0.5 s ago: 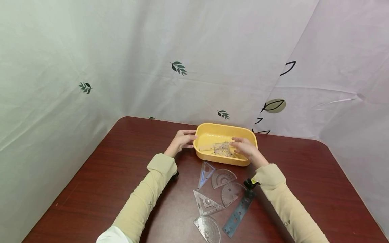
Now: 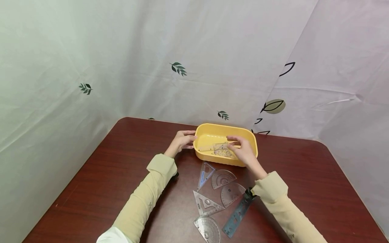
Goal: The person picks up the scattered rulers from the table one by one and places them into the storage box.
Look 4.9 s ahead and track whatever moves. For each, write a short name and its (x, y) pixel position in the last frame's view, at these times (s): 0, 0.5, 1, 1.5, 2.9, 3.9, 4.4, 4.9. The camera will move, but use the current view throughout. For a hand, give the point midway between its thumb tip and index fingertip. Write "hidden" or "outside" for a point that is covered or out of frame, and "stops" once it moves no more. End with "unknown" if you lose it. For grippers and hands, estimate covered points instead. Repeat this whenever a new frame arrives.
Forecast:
right hand: (226, 142) (210, 161) (202, 171) (203, 177) (202, 181) (204, 182) (205, 174) (203, 170)

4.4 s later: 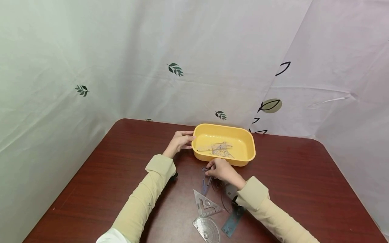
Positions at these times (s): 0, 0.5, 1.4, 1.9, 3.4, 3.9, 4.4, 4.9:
blue-tinted set square: (206, 181) (203, 177) (212, 149) (221, 143) (219, 148) stops
right hand: (204, 174) (201, 170) (218, 143) (228, 138) (230, 143) (228, 143) (228, 152) (229, 173)

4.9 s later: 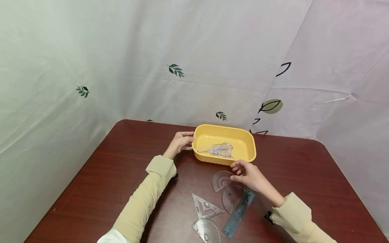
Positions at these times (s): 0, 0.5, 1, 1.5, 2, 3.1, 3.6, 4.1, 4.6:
clear plastic protractor: (232, 198) (232, 198) (232, 197) (231, 197) (232, 196) (231, 184) (231, 171) (230, 150) (227, 145)
right hand: (229, 174) (230, 193) (230, 197) (231, 198) (232, 194) (235, 179) (235, 168) (237, 147) (234, 144)

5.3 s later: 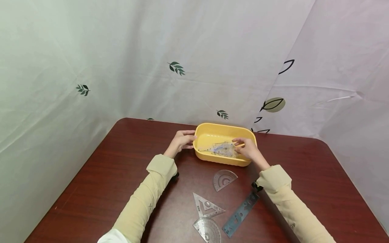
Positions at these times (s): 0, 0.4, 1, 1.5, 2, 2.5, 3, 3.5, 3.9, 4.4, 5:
right hand: (233, 146) (232, 146) (231, 144) (227, 159) (221, 175) (211, 194) (203, 205) (201, 211) stops

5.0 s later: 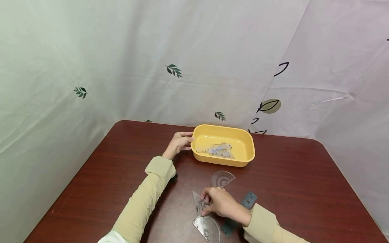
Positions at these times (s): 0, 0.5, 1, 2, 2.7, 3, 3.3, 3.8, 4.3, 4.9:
clear set square: (204, 205) (205, 205) (206, 194) (223, 152) (226, 146) (224, 149) (222, 150) stops
right hand: (198, 212) (200, 201) (202, 189) (219, 148) (227, 141) (226, 144) (225, 148) (224, 149) (223, 147) (214, 158)

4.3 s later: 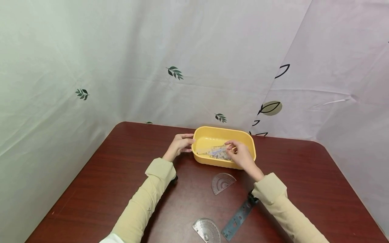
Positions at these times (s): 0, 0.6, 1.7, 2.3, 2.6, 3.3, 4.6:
clear plastic protractor: (208, 230) (208, 230) (208, 230) (206, 231) (206, 230) (205, 229) (210, 205)
right hand: (223, 149) (215, 160) (203, 228) (202, 237) (203, 236) (200, 234) (204, 196)

